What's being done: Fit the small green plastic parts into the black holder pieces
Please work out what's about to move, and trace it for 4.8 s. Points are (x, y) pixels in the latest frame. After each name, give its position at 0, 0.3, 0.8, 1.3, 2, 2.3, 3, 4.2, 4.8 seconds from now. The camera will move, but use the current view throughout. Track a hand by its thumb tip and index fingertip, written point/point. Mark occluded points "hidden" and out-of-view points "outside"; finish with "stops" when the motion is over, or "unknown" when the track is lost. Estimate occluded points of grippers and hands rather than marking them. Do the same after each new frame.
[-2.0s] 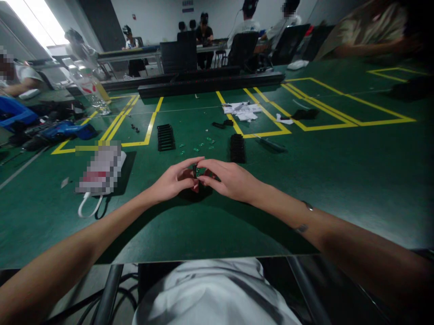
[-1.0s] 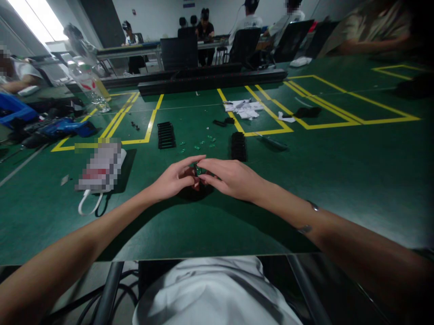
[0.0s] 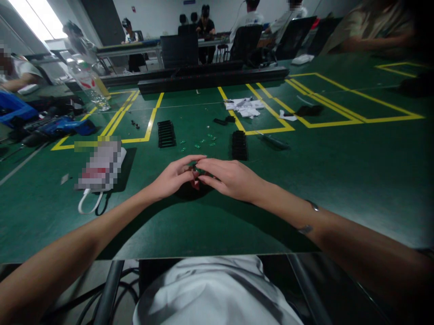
right hand: (203, 180)/(197, 174) (204, 180)/(196, 174) (204, 181)/(196, 175) (204, 181)/(196, 176) (202, 181)/(195, 176) (202, 181)/(195, 175) (204, 173)/(196, 165) (203, 164)/(201, 163) (202, 167)/(199, 167)

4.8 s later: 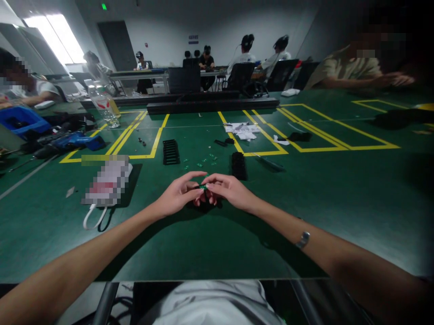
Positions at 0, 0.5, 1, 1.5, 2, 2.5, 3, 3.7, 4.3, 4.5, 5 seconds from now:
small green plastic part: (203, 187) (205, 188) (205, 187) (205, 190) (204, 191) (204, 191) (206, 191) (209, 196) (208, 194) stops
left hand: (205, 191)/(208, 174) (205, 191)/(209, 177) (203, 191)/(211, 182) (205, 195)/(212, 185) (206, 196)/(213, 187) (205, 196)/(213, 186) (207, 198)/(213, 181) (209, 203)/(211, 192) (210, 202)/(210, 191) stops
right hand: (207, 185)/(203, 185) (208, 187)/(202, 187) (208, 192)/(203, 188) (207, 194)/(204, 192) (206, 196)/(204, 195) (206, 195)/(204, 195) (210, 192)/(207, 190) (210, 193)/(209, 199) (208, 184)/(212, 202) stops

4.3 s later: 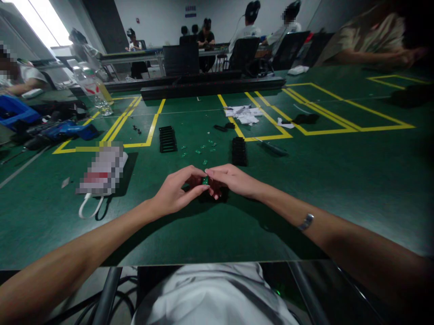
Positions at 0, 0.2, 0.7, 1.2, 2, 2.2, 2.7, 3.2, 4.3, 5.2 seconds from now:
right hand: (205, 171)/(210, 190) (205, 171)/(208, 188) (204, 171)/(208, 187) (204, 172)/(208, 187) (204, 171)/(208, 187) (204, 172)/(208, 187) (205, 172)/(210, 187) (204, 184)/(211, 190) stops

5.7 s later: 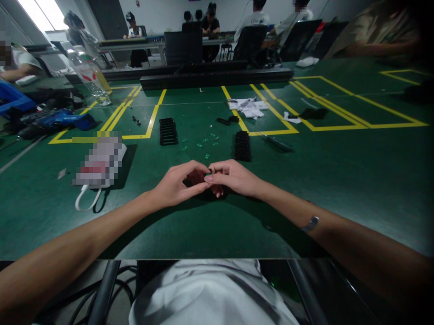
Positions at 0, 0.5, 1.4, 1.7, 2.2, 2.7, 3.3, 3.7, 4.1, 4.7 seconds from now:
black holder piece: (209, 173) (210, 173) (209, 172) (205, 174) (200, 178) (200, 178) (202, 178) stops
small green plastic part: hidden hidden (209, 174) (206, 175) (202, 181) (202, 181) (203, 180) (205, 180) (205, 179) hidden
left hand: (209, 188)/(210, 175) (209, 188)/(210, 176) (212, 190)/(209, 166) (215, 195)/(220, 167) (214, 194)/(216, 172) (214, 194)/(218, 174) (207, 191)/(220, 164) (204, 180)/(217, 167) stops
right hand: (204, 179)/(213, 184) (203, 180)/(212, 184) (203, 181)/(214, 186) (201, 184)/(215, 189) (196, 185)/(199, 189) (197, 186)/(198, 190) (202, 186)/(202, 192) (200, 189)/(198, 196) stops

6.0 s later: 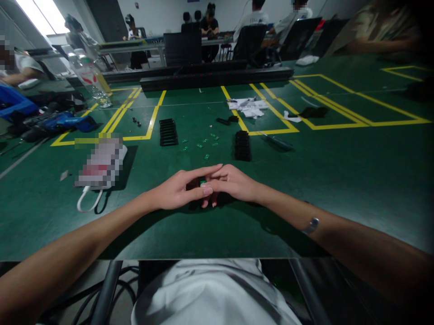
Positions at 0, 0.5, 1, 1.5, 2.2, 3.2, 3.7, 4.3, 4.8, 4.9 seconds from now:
black holder piece: (203, 181) (202, 180) (202, 176) (204, 179) (201, 173) (202, 170) (185, 152) (202, 171) stops
small green plastic part: (203, 183) (202, 182) (202, 178) (204, 183) (203, 177) (203, 174) (209, 159) (203, 176) stops
left hand: (211, 192)/(222, 165) (210, 189)/(221, 164) (207, 184)/(219, 164) (206, 178)/(218, 164) (206, 184)/(216, 165) (206, 179)/(215, 163) (193, 157)/(199, 160) (209, 180)/(207, 189) stops
right hand: (204, 187)/(206, 197) (204, 186)/(203, 196) (201, 186)/(197, 195) (202, 190)/(197, 193) (202, 192)/(198, 190) (204, 181)/(200, 186) (208, 161)/(208, 169) (202, 183)/(201, 184) (203, 183)/(206, 188) (203, 182)/(205, 188)

